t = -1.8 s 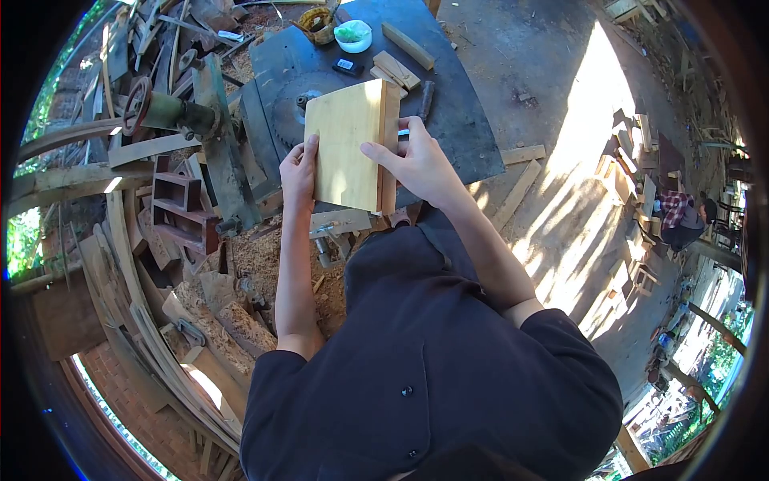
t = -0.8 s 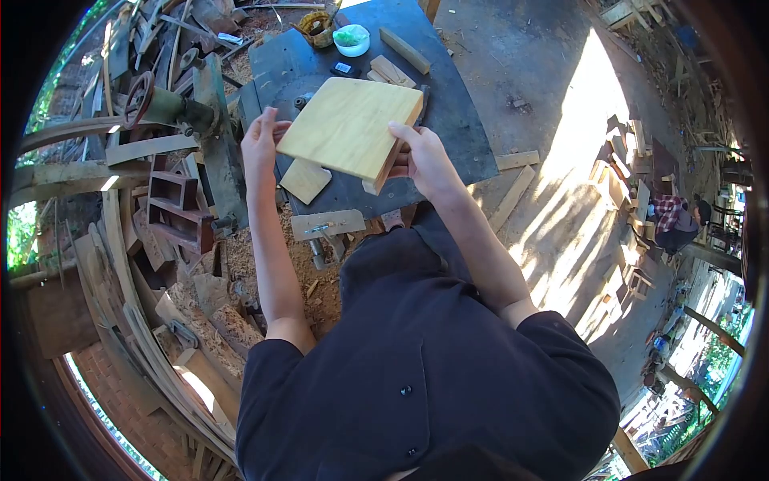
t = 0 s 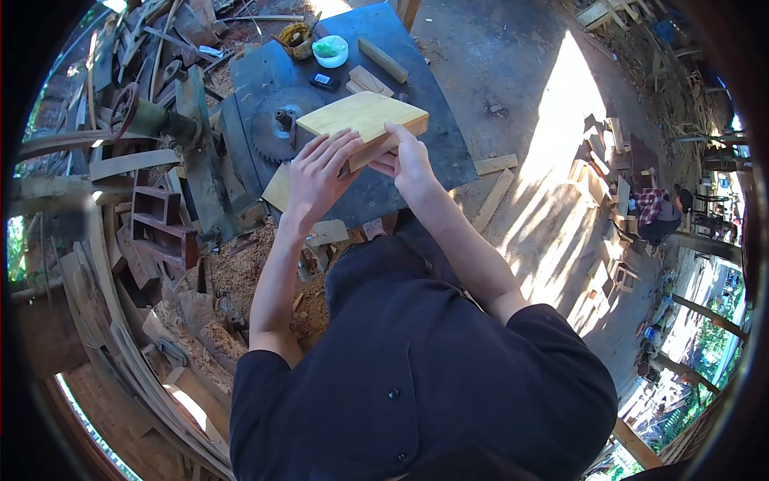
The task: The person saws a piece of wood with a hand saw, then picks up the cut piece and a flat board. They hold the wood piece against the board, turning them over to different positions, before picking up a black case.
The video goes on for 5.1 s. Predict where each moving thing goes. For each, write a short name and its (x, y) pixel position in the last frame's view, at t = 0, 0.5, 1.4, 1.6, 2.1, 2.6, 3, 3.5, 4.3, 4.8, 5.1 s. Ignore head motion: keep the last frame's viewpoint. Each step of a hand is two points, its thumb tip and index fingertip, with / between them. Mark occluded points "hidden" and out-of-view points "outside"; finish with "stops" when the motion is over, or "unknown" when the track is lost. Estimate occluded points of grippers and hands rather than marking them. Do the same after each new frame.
flat yellow wooden board: (363, 117) (378, 144) (353, 106) (348, 93) (334, 66) (303, 54) (380, 66) (561, 65) (626, 133) (581, 104) (586, 112)
cut wood piece: (375, 150) (366, 163) (342, 196) (337, 190) (338, 169) (329, 162) (393, 158) (512, 152) (568, 195) (536, 171) (534, 171)
left hand: (357, 165)/(362, 139) (364, 177)/(353, 147) (300, 139)/(299, 122) (299, 132)/(302, 111) (297, 116)/(296, 101) (280, 111)/(290, 98) (365, 103)/(374, 96) (505, 76)/(527, 77) (571, 154)/(591, 162) (521, 140)/(522, 126) (543, 164)/(539, 137)
right hand: (390, 123)/(383, 131) (392, 129)/(384, 132) (324, 176)/(316, 167) (324, 160)/(314, 161) (331, 128)/(314, 144) (326, 123)/(300, 134) (390, 107)/(364, 112) (545, 100)/(510, 80) (606, 160)/(565, 145) (566, 134)/(545, 131) (561, 138)/(538, 138)

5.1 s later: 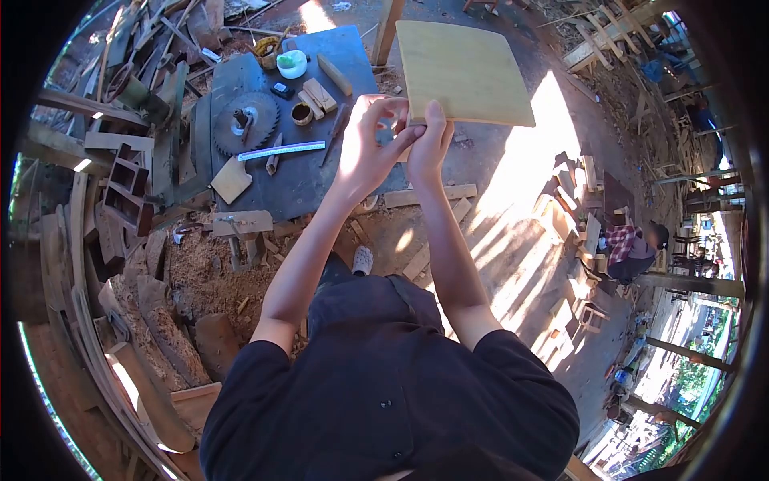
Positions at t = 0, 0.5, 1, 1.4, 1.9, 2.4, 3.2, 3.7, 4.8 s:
flat yellow wooden board: (463, 75) (453, 83) (421, 124) (409, 135) (400, 128) stops
cut wood piece: (405, 138) (406, 131) (384, 145) (373, 153) (363, 159) stops
left hand: (415, 130)/(406, 103) (420, 140)/(413, 123) (383, 153)/(385, 141) (375, 158)/(377, 147) (383, 154)/(373, 146) stops
right hand: (434, 103)/(412, 108) (427, 118)/(443, 101) (398, 143)/(401, 140) (397, 151)/(397, 149) (399, 147)/(391, 146) stops

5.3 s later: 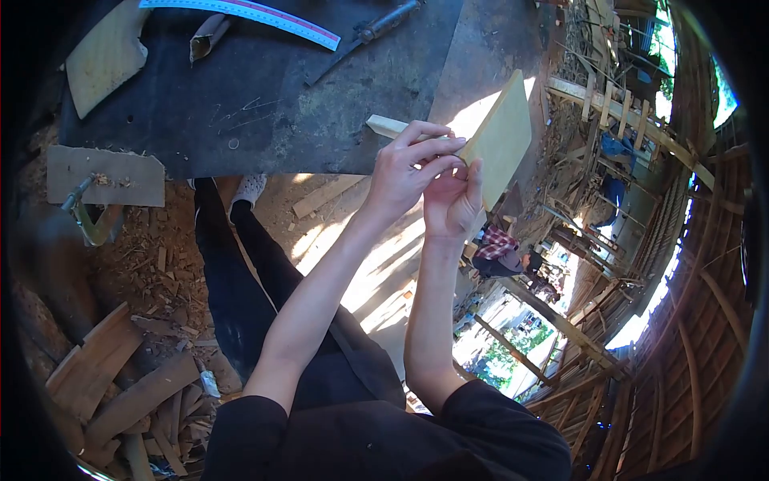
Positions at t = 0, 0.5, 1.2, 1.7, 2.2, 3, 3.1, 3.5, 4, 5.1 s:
cut wood piece: (399, 130) (393, 130) (393, 130) (392, 130) (396, 130) (415, 134) (429, 139) hidden hidden (410, 141)
left hand: (450, 160)/(459, 140) (446, 159)/(455, 144) (445, 161)/(456, 145) (444, 161)/(456, 145) (445, 162)/(455, 143) (412, 146)/(408, 133) (429, 140)/(428, 130) (470, 157)/(452, 141) (448, 141)/(431, 123) (441, 125)/(424, 113)
right hand: (485, 165)/(469, 147) (481, 166)/(466, 149) (483, 170)/(465, 153) (482, 170)/(467, 148) (483, 167)/(460, 147) (477, 159)/(472, 137) (476, 159)/(471, 137) (465, 159)/(469, 142) (455, 151)/(458, 136) (489, 173)/(478, 156)

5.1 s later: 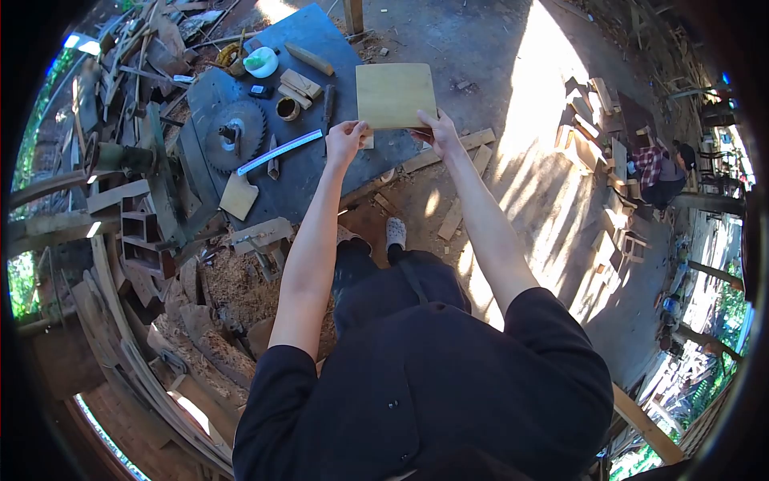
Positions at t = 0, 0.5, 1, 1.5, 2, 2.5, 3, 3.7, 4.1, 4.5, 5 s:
flat yellow wooden board: (395, 95) (397, 96) (400, 94) (415, 99) (419, 100) (409, 96) (394, 91) (391, 92) (391, 92) (386, 94) (393, 95)
cut wood piece: (367, 139) (368, 140) (358, 134) (350, 133) (349, 132) (349, 133) (395, 136) (395, 128) (395, 124) (364, 138) (369, 138)
left hand: (364, 121)/(363, 123) (365, 121)/(364, 124) (369, 126)/(360, 150) (370, 127)/(364, 148) (369, 123)/(365, 130) (366, 123)/(365, 126) (359, 120)/(358, 121) (357, 119)/(355, 121) (358, 119)/(356, 121) (351, 124)/(348, 127) (358, 123)/(354, 127)
right hand: (420, 109)/(420, 107) (419, 111)/(419, 108) (426, 113)/(428, 110) (436, 117)/(438, 113) (436, 118)/(438, 115) (430, 115)/(434, 112) (420, 109)/(422, 108) (414, 109)/(414, 105) (413, 109)/(413, 105) (408, 109)/(410, 106) (415, 111)/(415, 108)

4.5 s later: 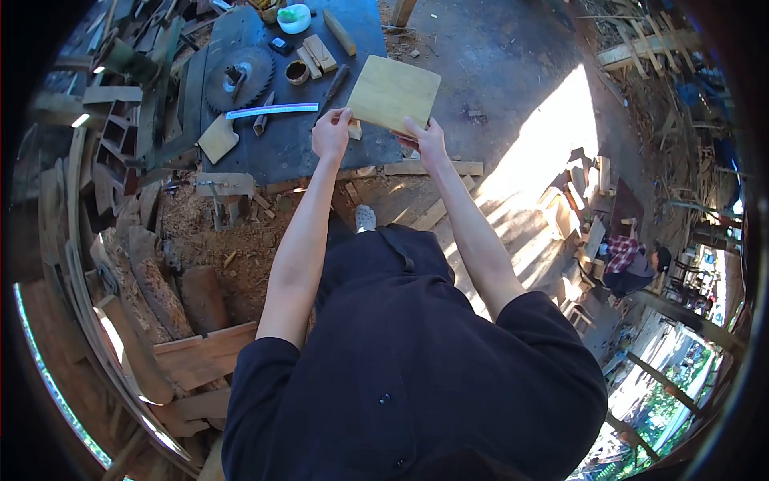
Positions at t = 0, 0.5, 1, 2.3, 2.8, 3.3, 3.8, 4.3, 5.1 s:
flat yellow wooden board: (393, 95) (399, 98) (401, 100) (410, 81) (418, 68) (419, 64) stops
cut wood piece: (354, 129) (359, 130) (361, 131) (365, 108) (402, 102) (400, 94) (393, 81) (393, 80) (385, 80)
left hand: (348, 110)/(344, 112) (355, 112)/(350, 114) (358, 113)/(351, 113) (351, 98)/(361, 105) (383, 87)/(385, 90) (381, 80)/(381, 81) (401, 82)/(382, 73) (400, 79)/(383, 69) (392, 81)/(376, 68)
right hand: (407, 117)/(411, 115) (413, 121)/(415, 119) (414, 125)/(415, 122) (431, 104)/(427, 99) (442, 91)/(433, 88) (443, 86)/(433, 83) (443, 88)/(429, 88) (440, 92)/(423, 88) (427, 96)/(406, 94)

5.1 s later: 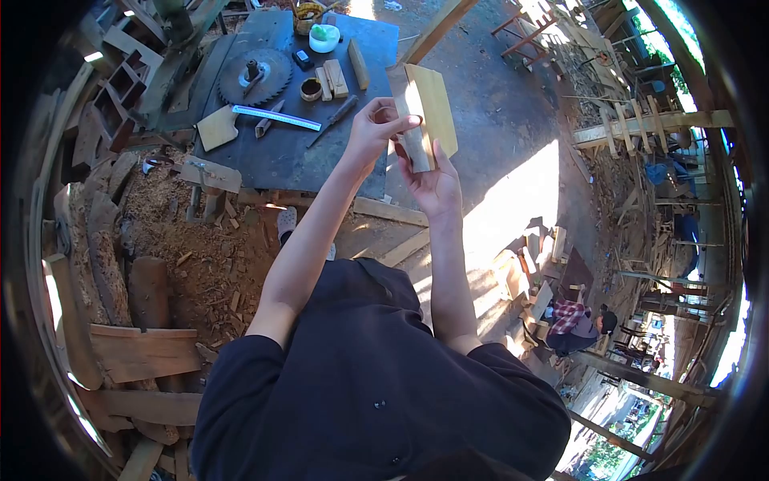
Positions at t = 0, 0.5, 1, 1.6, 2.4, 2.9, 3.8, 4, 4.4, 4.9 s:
flat yellow wooden board: (434, 111) (431, 108) (431, 112) (422, 103) (432, 94) (460, 125) (466, 123) stops
cut wood piece: (410, 118) (410, 115) (411, 116) (397, 105) (404, 85) (438, 115) (443, 114) (448, 109) (451, 109) (451, 116)
left hand: (418, 120)/(403, 105) (414, 118)/(402, 102) (419, 115)/(407, 104) (407, 103)/(396, 97) (412, 79)/(413, 77) (446, 108)/(449, 105) (455, 105)/(456, 102) (457, 104)/(457, 101) (459, 105)/(459, 103) (461, 109)/(458, 107)
right hand: (438, 140)/(419, 135) (438, 141)/(414, 136) (436, 144)/(412, 138) (424, 134)/(401, 128) (419, 117)/(404, 111) (447, 147)/(436, 135) (454, 153)/(442, 136) (456, 151)/(444, 137) (461, 154)/(448, 136) (461, 155)/(450, 136)

